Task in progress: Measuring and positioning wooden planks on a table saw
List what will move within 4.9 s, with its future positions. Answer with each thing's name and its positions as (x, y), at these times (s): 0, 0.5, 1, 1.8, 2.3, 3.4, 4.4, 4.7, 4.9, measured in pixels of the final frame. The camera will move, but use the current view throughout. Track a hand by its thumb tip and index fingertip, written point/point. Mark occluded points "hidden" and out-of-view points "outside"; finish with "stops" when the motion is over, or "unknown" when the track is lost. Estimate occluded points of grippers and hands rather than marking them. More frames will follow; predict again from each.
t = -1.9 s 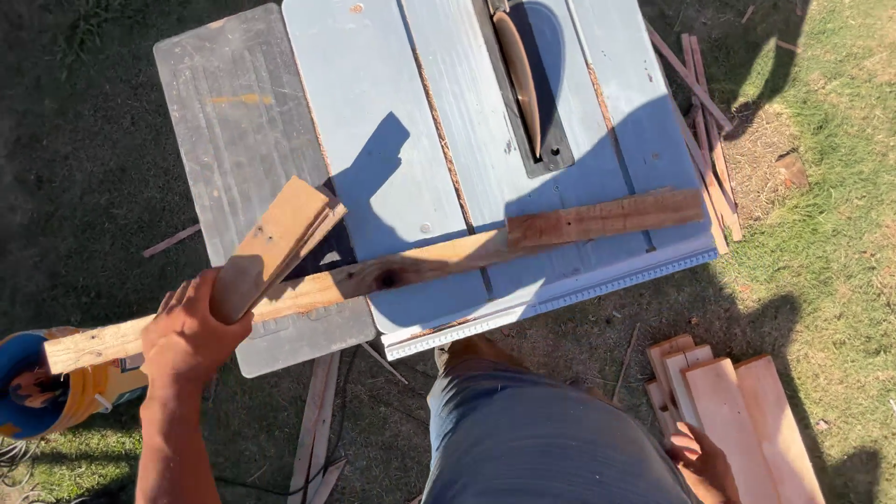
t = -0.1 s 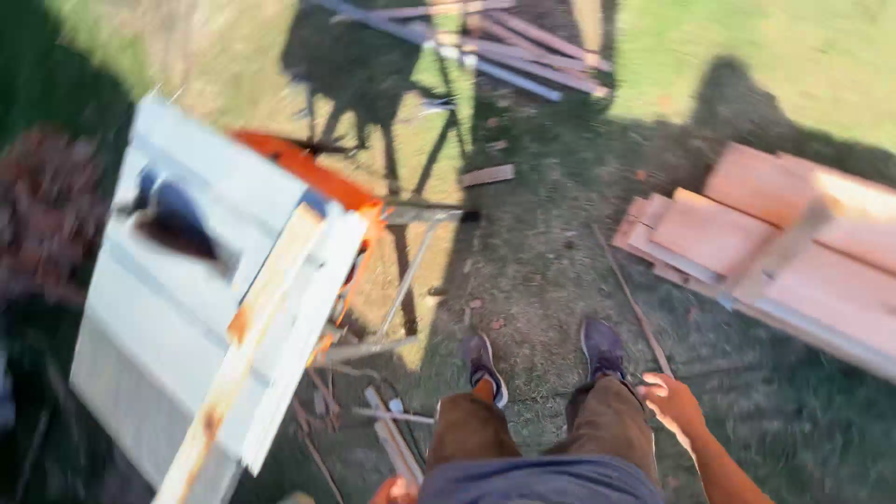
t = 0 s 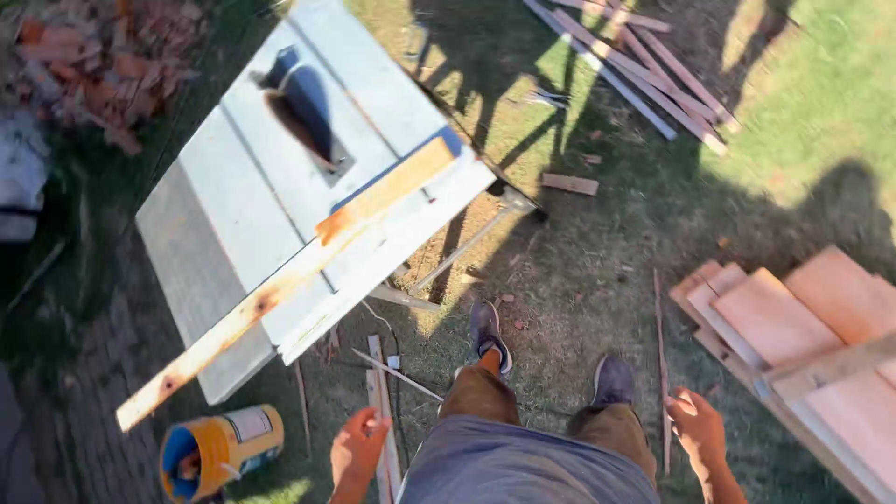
long knotty wooden plank: (287, 284) (267, 301) (280, 296) (281, 295) (276, 301) (255, 321) (295, 256) (289, 255) (286, 254)
short orange-brown wooden slat: (385, 190) (385, 190) (368, 200) (362, 201) (361, 200) (349, 208) (394, 117) (389, 117) (385, 117)
left hand: (391, 422)/(376, 412) (270, 309)/(234, 281) (310, 264)/(282, 234) (318, 257)/(299, 233) (321, 259)/(302, 232) (321, 260)/(296, 234) (286, 229)/(261, 214) stops
right hand: (667, 397)/(680, 387) (445, 186)/(448, 133) (429, 168)/(416, 135) (416, 165)/(393, 134) (416, 167)/(397, 131) (399, 186)/(378, 156) (411, 90)/(398, 63) (410, 89)/(397, 62) (401, 89)/(398, 63)

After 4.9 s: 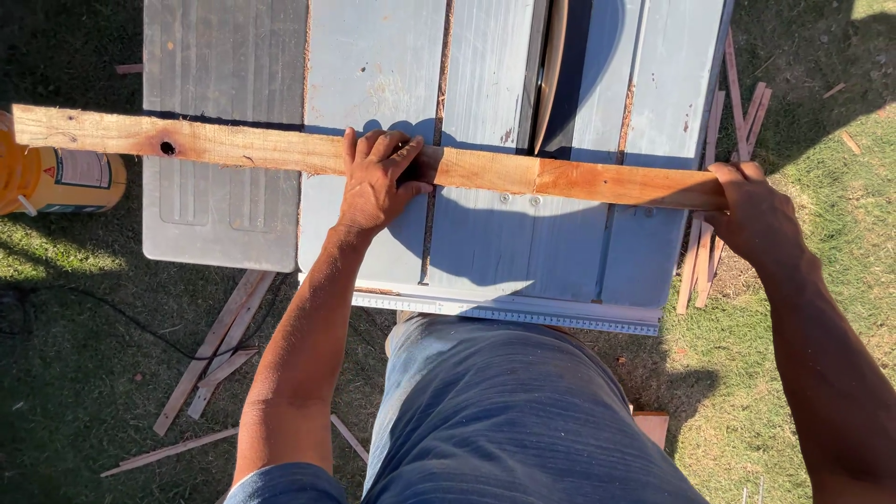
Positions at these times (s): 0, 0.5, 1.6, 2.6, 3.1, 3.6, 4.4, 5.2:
long knotty wooden plank: (367, 157) (367, 154) (392, 213) hidden hidden (494, 158) (345, 190) (361, 142)
short orange-brown wooden slat: (631, 185) (632, 180) (632, 258) outside (615, 476) (640, 483) stops
left hand: (431, 185)/(419, 140) (432, 184)/(420, 137) (427, 240)/(421, 196) unknown
right hand: (693, 210)/(711, 174) (688, 209)/(712, 177) (690, 303)/(712, 260) outside (597, 468)/(599, 491) (653, 445)/(678, 455) (635, 263)/(686, 231) (650, 193)/(703, 153)

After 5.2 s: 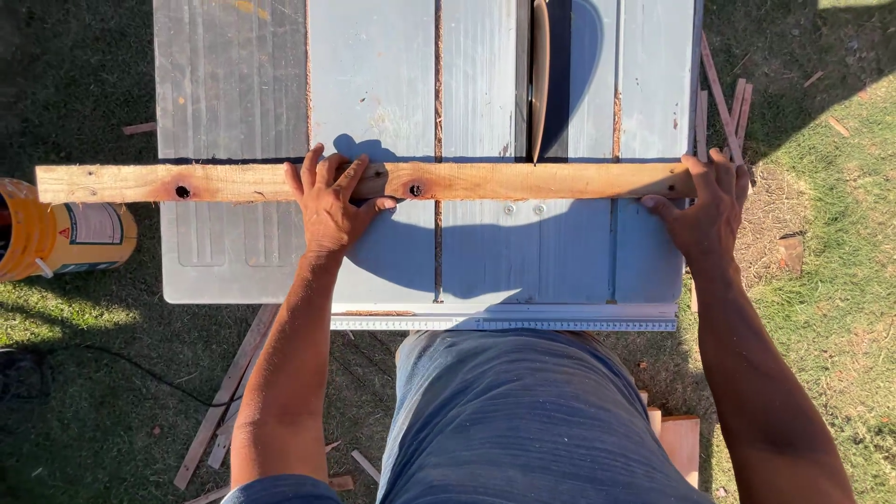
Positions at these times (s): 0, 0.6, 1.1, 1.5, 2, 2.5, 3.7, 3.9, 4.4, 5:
long knotty wooden plank: (367, 182) (369, 171) (372, 163) (374, 159) (293, 156) (307, 238) (452, 292) (470, 299) (426, 287) (422, 271)
short pale slat with nail holes: hidden hidden hidden hidden (625, 133) (720, 249) (563, 284) (566, 284) (550, 282) (569, 268)
left hand: (394, 204)/(364, 157) (394, 192)/(365, 147) (398, 183)/(365, 140) (400, 179)/(368, 136) (402, 171)/(367, 129) (416, 270)/(390, 221) (483, 302)/(483, 259) (482, 303)/(482, 260) (475, 300)/(480, 260) (424, 288)/(406, 245)
right hand: (643, 201)/(688, 160) (643, 193)/(687, 154) (644, 181)/(690, 142) (643, 174)/(689, 135) (653, 161)/(696, 130) (746, 298)/(787, 269) (641, 304)/(680, 273) (641, 302)/(688, 268) (604, 316)/(615, 279) (637, 297)/(633, 250)

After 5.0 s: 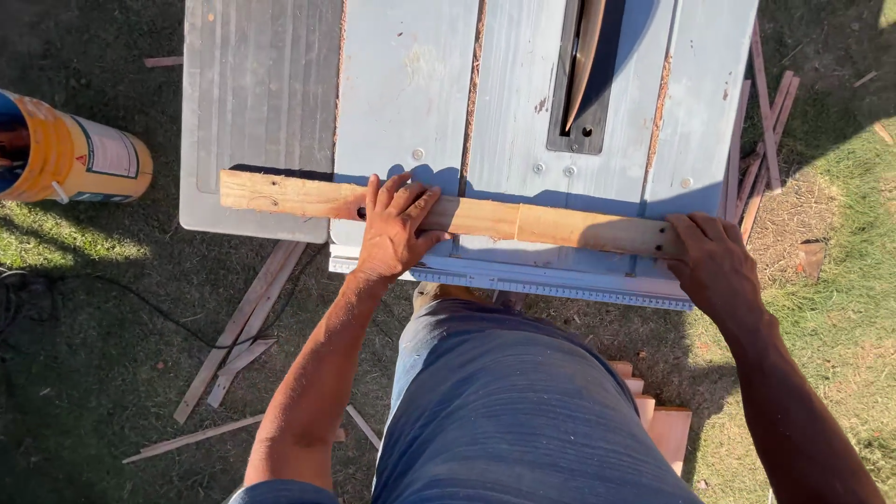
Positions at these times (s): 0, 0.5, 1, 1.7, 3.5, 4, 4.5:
long knotty wooden plank: (451, 216) (503, 145) (502, 138) (504, 129) hidden (532, 176) (490, 199)
short pale slat with nail holes: (599, 232) (662, 166) (665, 156) (669, 143) (650, 450) stops
left hand: (451, 233)/(437, 186) (504, 169)/(489, 119) (505, 161)/(490, 111) (504, 157)/(490, 106) unknown
right hand: (670, 264)/(674, 215) (722, 195)/(740, 141) (715, 182)/(735, 150) (714, 174)/(741, 133) (600, 453)/(598, 468) (669, 383)/(677, 385) (641, 264)/(708, 225)

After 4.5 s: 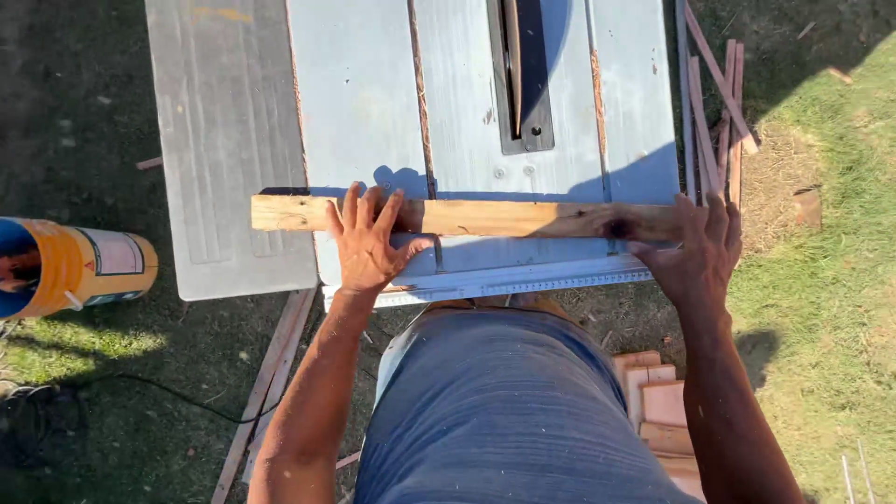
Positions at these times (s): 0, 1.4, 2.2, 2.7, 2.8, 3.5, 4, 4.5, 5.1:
long knotty wooden plank: (476, 218) (460, 140) (457, 128) (457, 120) (457, 119) (373, 195) (448, 220) stops
short slat with knot hole: hidden hidden hidden hidden hidden (703, 160) (683, 202) (522, 213) (499, 211)
left hand: (432, 244)/(401, 193) (423, 166)/(391, 127) (423, 152)/(390, 113) (424, 146)/(391, 106) (424, 145)/(392, 104) (420, 211)/(385, 174) (489, 246)/(464, 191) (452, 253)/(441, 206) (418, 255)/(410, 210)
right hand: (631, 248)/(681, 198) (616, 142)/(665, 90) (619, 128)/(662, 78) (615, 118)/(662, 71) (617, 116)/(661, 70) (709, 189)/(768, 167) (685, 229)/(754, 203) (580, 229)/(633, 160) (563, 216)/(609, 159)

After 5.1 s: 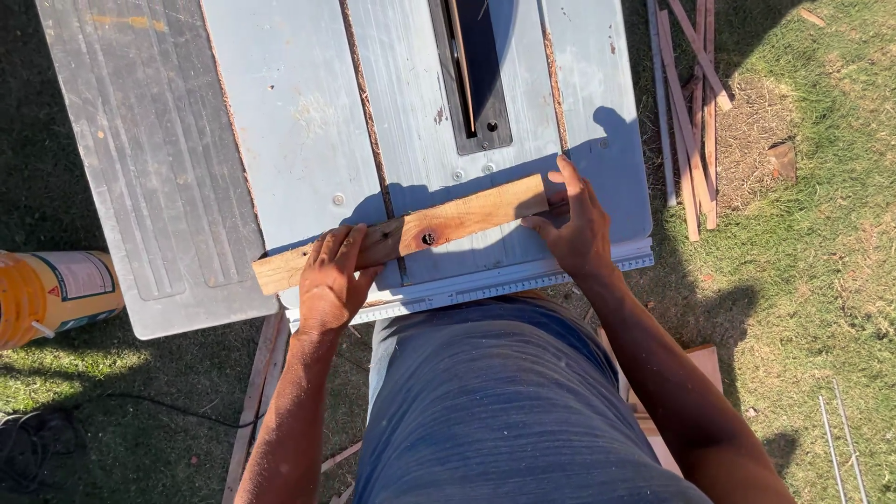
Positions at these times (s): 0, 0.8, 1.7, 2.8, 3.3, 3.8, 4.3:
long knotty wooden plank: (406, 238) (413, 237) (455, 226) (508, 148) (500, 145) (501, 142) (497, 137)
short slat with knot hole: (455, 220) (460, 220) (534, 207) (570, 137) (564, 132) (565, 128) (560, 123)
left hand: (378, 270)/(362, 227) (379, 270)/(366, 227) (447, 252)/(444, 209) (426, 183)/(406, 142) (422, 180)/(402, 146) (422, 175)/(401, 146) (422, 170)/(400, 142)
right hand: (522, 220)/(562, 158) (526, 223)/(555, 161) (567, 238)/(547, 178) (618, 159)/(627, 101) (608, 152)/(618, 94) (606, 150)/(619, 92) (602, 143)/(616, 86)

